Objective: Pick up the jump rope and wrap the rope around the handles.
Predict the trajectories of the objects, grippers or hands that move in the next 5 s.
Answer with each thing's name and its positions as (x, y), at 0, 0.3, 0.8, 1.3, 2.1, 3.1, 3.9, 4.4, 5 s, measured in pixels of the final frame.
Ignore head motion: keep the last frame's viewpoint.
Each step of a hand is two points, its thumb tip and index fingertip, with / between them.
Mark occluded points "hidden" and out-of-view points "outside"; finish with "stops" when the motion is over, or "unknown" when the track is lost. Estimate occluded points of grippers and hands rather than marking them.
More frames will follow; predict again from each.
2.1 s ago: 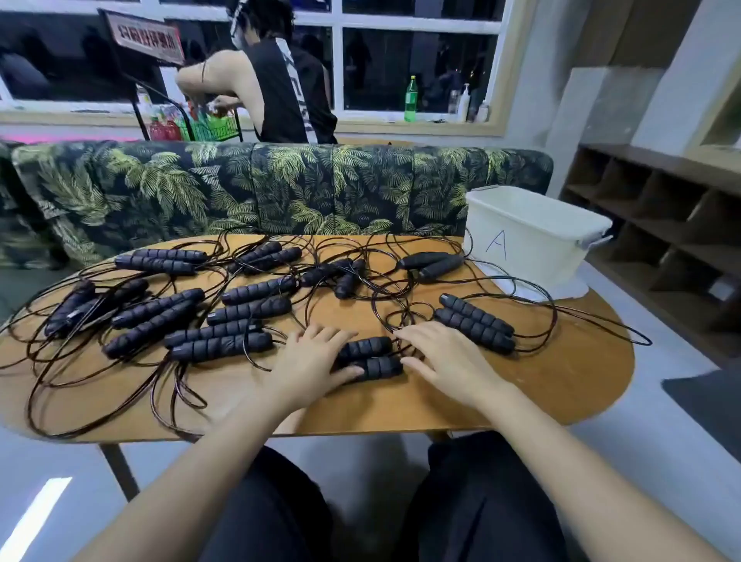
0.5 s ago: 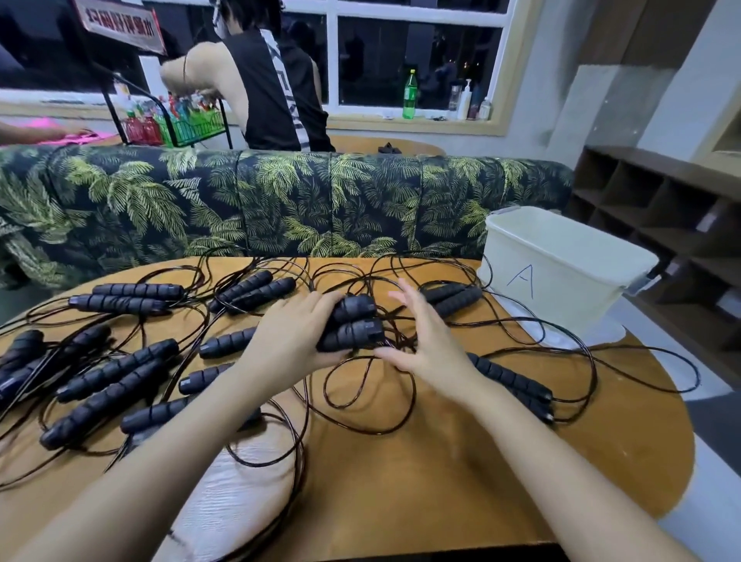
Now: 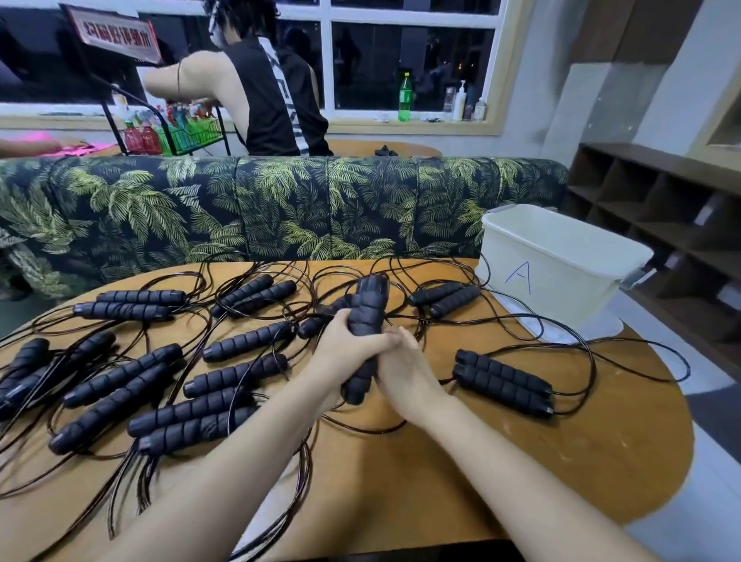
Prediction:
black jump rope with foam handles: (365, 334) (336, 311) (285, 320) (330, 333) (242, 207) (350, 285) (340, 343) (375, 345) (356, 362)
left hand: (399, 331)/(377, 318) (363, 311)/(353, 301) (287, 343)/(290, 301) (323, 347)/(320, 319) (249, 213)/(227, 184) (377, 281)/(368, 273) (336, 356)/(338, 331) (369, 361)/(368, 317) (373, 395)/(342, 337)
right hand: (379, 348)/(373, 328) (383, 348)/(374, 335) (378, 359)/(377, 349) (368, 322)/(360, 318) (394, 288)/(398, 293) (374, 306)/(374, 305) (461, 319)/(448, 284) (380, 385)/(379, 302) (390, 384)/(399, 329)

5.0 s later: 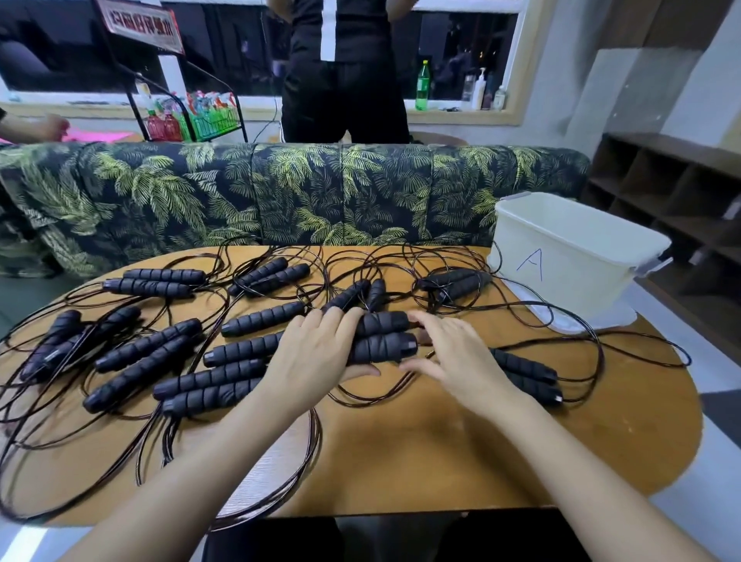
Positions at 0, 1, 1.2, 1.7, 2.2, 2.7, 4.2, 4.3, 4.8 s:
black jump rope with foam handles: (365, 338) (387, 373) (350, 334) (381, 359) (384, 412) (341, 311) (350, 308) (349, 305) (387, 375)
left hand: (380, 370)/(352, 315) (397, 397)/(398, 344) (369, 345)/(345, 309) (390, 385)/(390, 329) (392, 432)/(402, 383) (359, 329)/(338, 290) (372, 319)/(335, 301) (371, 315)/(333, 298) (389, 409)/(391, 353)
right hand: (397, 361)/(407, 310) (383, 337)/(387, 343) (399, 310)/(408, 315) (405, 352)/(413, 364) (410, 323)/(409, 337) (482, 296)/(473, 251) (409, 303)/(407, 326) (399, 323)/(398, 344) (407, 366)/(415, 374)

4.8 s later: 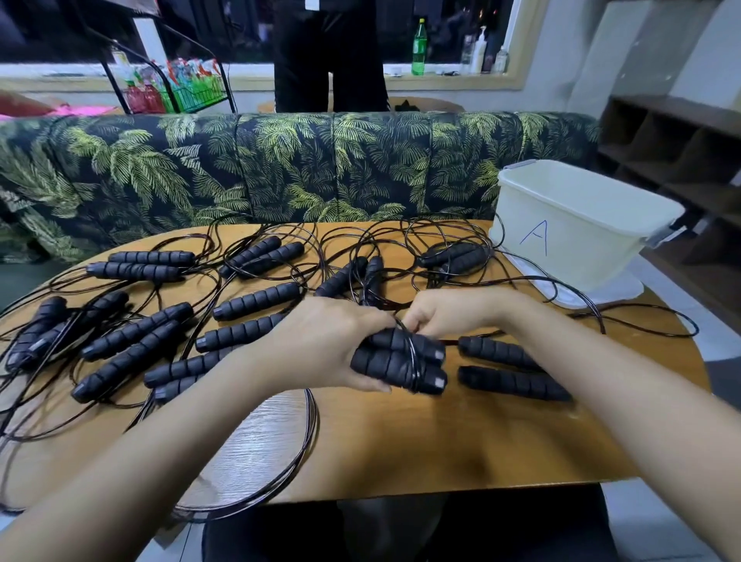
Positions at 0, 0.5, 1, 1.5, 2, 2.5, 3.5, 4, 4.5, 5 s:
black jump rope with foam handles: (388, 357) (375, 325) (389, 304) (393, 314) (400, 348) (380, 333) (383, 347) (363, 310) (376, 280) (388, 295)
left hand: (391, 392)/(392, 335) (381, 334)/(358, 301) (395, 337)/(371, 290) (405, 330)/(381, 285) (395, 377)/(391, 323) (384, 349)/(370, 301) (384, 375)/(367, 313) (390, 330)/(346, 290) (387, 296)/(343, 282) (404, 318)/(361, 245)
right hand: (409, 347)/(417, 355) (376, 291)/(392, 302) (413, 313)/(418, 330) (422, 326)/(420, 339) (408, 327)/(411, 339) (386, 289)/(398, 298) (386, 307)/(404, 319) (386, 289)/(403, 301) (384, 328)/(395, 323) (403, 319)/(385, 256)

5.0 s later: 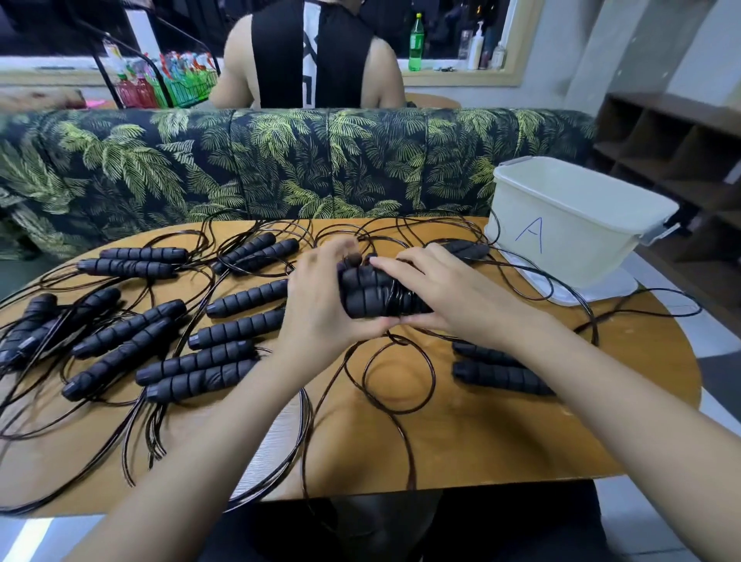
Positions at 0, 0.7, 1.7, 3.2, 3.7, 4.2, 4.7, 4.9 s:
black jump rope with foam handles: (382, 292) (425, 267) (443, 185) (422, 295) (433, 344) (417, 319) (423, 326) (421, 392)
left hand: (398, 315)/(355, 242) (400, 352)/(406, 356) (430, 251)/(438, 271) (382, 334)/(374, 359) (383, 307)/(359, 304) (410, 342)/(401, 351) (378, 330)/(377, 343) (382, 334)/(372, 336)
right hand: (397, 316)/(379, 253) (429, 299)/(430, 236) (449, 218)/(451, 148) (421, 326)/(421, 268) (438, 374)/(425, 323) (409, 362)/(417, 275) (420, 363)/(406, 288) (426, 418)/(388, 354)

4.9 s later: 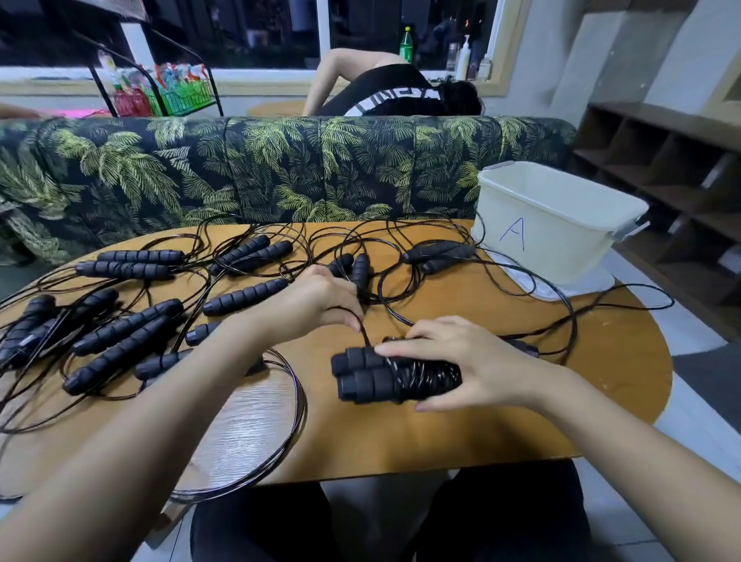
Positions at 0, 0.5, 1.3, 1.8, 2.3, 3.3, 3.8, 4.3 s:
black jump rope with foam handles: (408, 375) (405, 317) (408, 328) (399, 334) (399, 327) (392, 337) (394, 341) (401, 335)
left hand: (371, 323)/(362, 326) (386, 303)/(385, 300) (374, 302)/(370, 315) (363, 289)/(375, 294) (367, 290)/(374, 306) (345, 302)/(354, 290) (336, 311)/(349, 298) (370, 309)/(371, 298)
right hand: (412, 399)/(376, 340) (393, 330)/(403, 271) (394, 333)/(402, 291) (399, 327)/(385, 322) (380, 352)/(403, 280) (376, 361)/(391, 290) (379, 370)/(389, 294) (385, 362)/(393, 295)

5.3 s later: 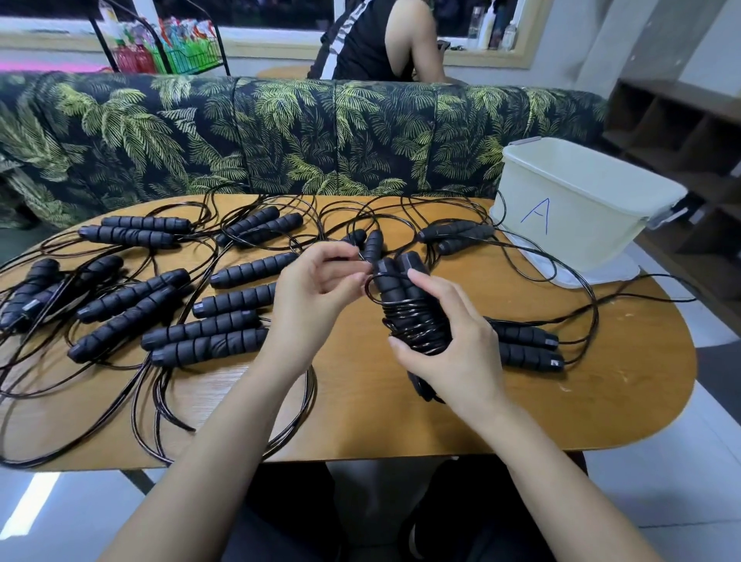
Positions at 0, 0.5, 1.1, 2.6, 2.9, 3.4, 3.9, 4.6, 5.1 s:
black jump rope with foam handles: (416, 322) (412, 329) (411, 346) (414, 368) (409, 353) (416, 358) (410, 365) (404, 338) (411, 343)
left hand: (361, 275)/(361, 255) (369, 291)/(379, 266) (353, 306)/(369, 294) (350, 343)/(371, 337) (375, 316)/(384, 311) (393, 313)/(393, 307) (388, 317)/(391, 330) (368, 273)/(385, 270) (393, 294)/(397, 289)
right hand: (390, 342)/(410, 273) (391, 353)/(402, 282) (395, 375)/(400, 298) (405, 402)/(395, 315) (388, 382)/(395, 297) (396, 384)/(407, 304) (385, 389)/(399, 310) (378, 352)/(414, 285) (379, 359)/(416, 294)

